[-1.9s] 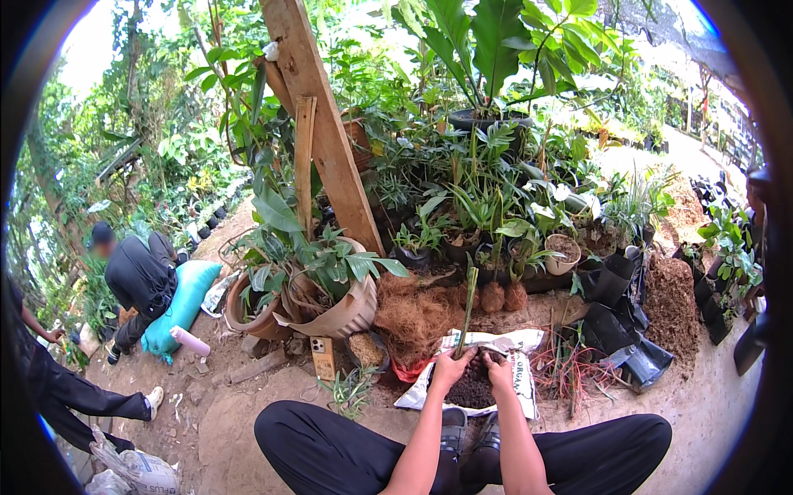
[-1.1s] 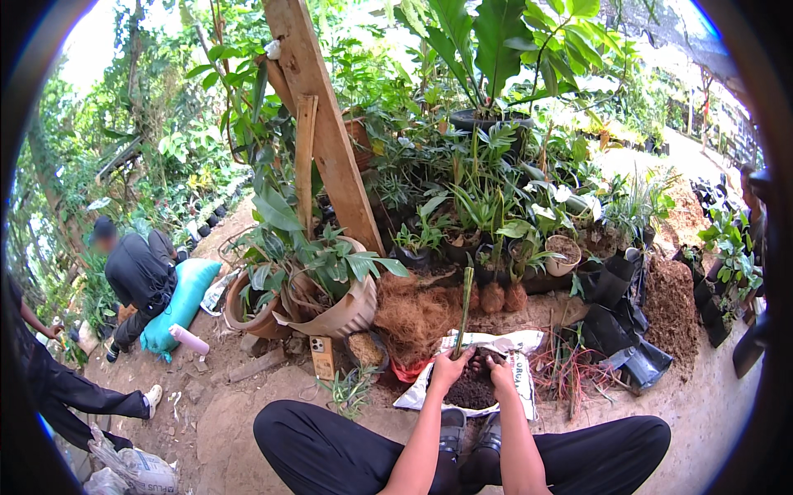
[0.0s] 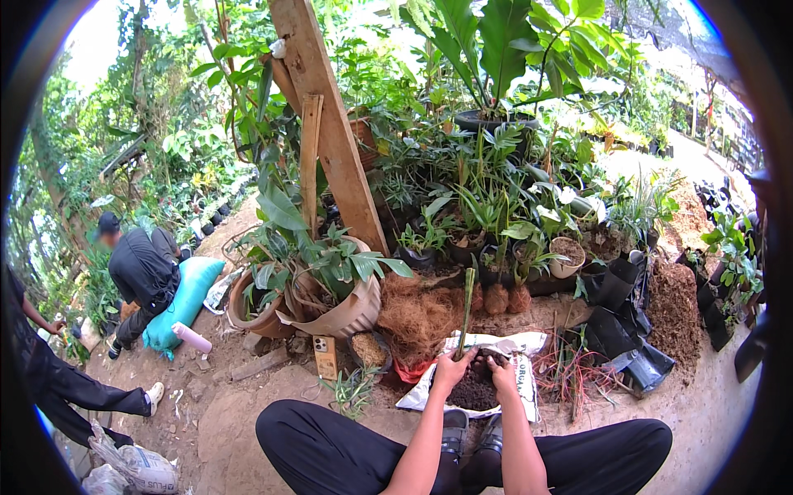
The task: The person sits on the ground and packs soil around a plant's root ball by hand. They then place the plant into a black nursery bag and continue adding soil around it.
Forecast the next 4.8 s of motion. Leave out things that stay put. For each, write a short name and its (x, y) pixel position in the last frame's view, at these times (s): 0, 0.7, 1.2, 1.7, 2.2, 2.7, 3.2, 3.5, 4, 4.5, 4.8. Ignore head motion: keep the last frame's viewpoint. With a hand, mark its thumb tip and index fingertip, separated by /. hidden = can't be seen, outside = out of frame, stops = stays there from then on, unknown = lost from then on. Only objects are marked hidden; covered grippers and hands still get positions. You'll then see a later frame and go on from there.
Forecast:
green plant stem with soil root ball: (463, 329) (463, 331) (465, 329) (456, 324) (458, 322) (457, 321) stops
left hand: (475, 349)/(469, 360) (474, 350)/(468, 362) (475, 349)/(470, 360) (468, 343)/(465, 356) (469, 342)/(465, 356) (468, 341)/(466, 355) (468, 340)/(461, 353) (466, 338)/(460, 352) (467, 339)/(461, 350) (448, 335)/(465, 340) (469, 339)/(470, 333)
right hand: (488, 358)/(484, 355) (493, 354)/(492, 351) (484, 357)/(483, 350) (498, 346)/(489, 349) (494, 347)/(486, 352) (492, 349)/(487, 352) (496, 347)/(486, 349) (496, 349)/(488, 352) (494, 350)/(489, 350) (506, 339)/(491, 341) (511, 337)/(494, 337)

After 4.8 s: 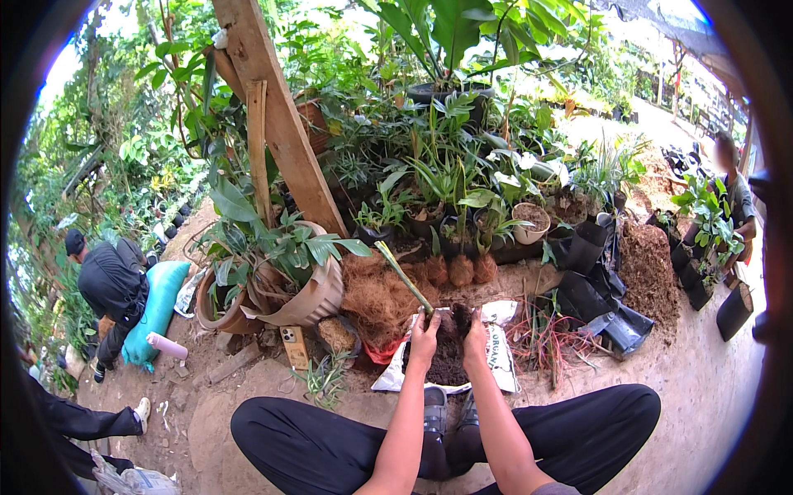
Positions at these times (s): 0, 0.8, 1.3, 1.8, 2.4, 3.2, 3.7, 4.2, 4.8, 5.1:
green plant stem with soil root ball: (416, 293) (416, 288) (425, 288) (465, 280) (473, 281) (482, 287) (482, 285) (496, 292) (424, 284) (412, 289)
left hand: (436, 314)/(437, 308) (432, 311)/(434, 306) (442, 318)/(442, 308) (462, 317)/(444, 298) (475, 327)/(438, 299) (472, 322)/(452, 304) (476, 322)/(454, 304) (473, 319)/(461, 303) (448, 309)/(442, 310) (435, 309)/(432, 310)
right hand: (479, 309)/(462, 309) (439, 328)/(440, 308) (475, 303)/(466, 295) (470, 303)/(452, 306) (462, 303)/(452, 313) (466, 306)/(458, 315) (472, 303)/(462, 318) (480, 301)/(469, 316) (464, 304)/(451, 299) (459, 305)/(450, 302)

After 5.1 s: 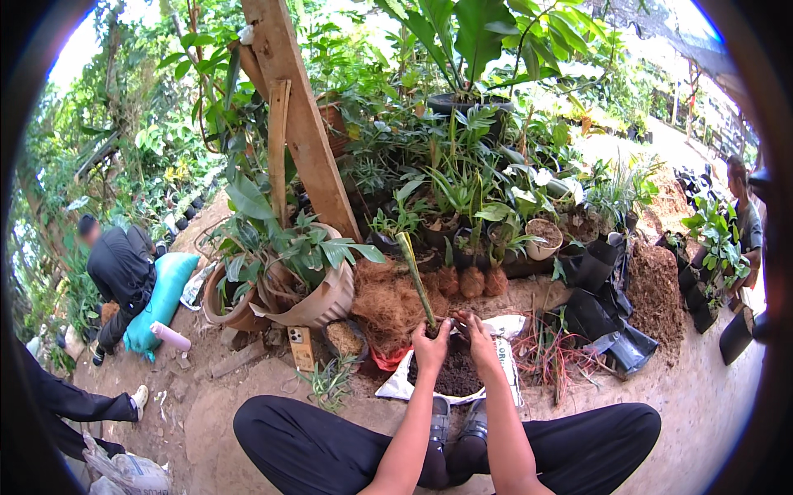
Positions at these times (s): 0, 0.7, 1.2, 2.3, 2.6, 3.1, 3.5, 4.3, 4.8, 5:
green plant stem with soil root ball: (424, 298) (408, 304) (404, 303) (409, 298) (402, 299) (396, 297) (393, 296) (398, 290) (402, 290) (409, 291)
left hand: (445, 320)/(442, 320) (433, 318)/(428, 333) (431, 321)/(424, 323) (406, 315)/(422, 315) (405, 317)/(418, 316) (397, 317)/(411, 314) (397, 316)/(409, 312) (402, 311)/(413, 308) (413, 309)/(418, 305) (420, 309)/(425, 309)
right hand: (470, 317)/(460, 313) (454, 379)/(468, 365) (454, 383)/(458, 376) (452, 367)/(470, 348) (451, 369)/(453, 361) (454, 359)/(473, 341) (437, 370)/(439, 359) (472, 350)/(474, 346) (470, 348)/(468, 344) (472, 343)/(470, 341)

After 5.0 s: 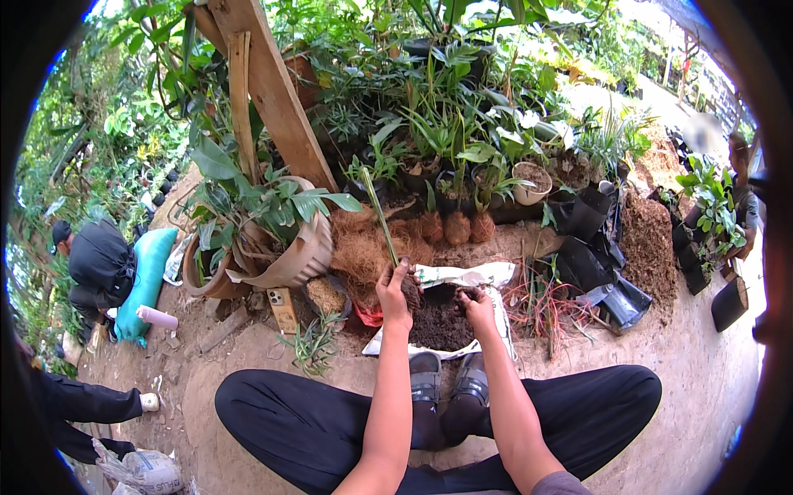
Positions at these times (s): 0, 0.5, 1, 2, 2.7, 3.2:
green plant stem with soil root ball: (389, 240) (384, 246) (395, 245) (397, 246) (398, 248) (402, 252)
right hand: (460, 294)/(458, 291) (476, 270)/(461, 280) (460, 282)/(454, 278) stops

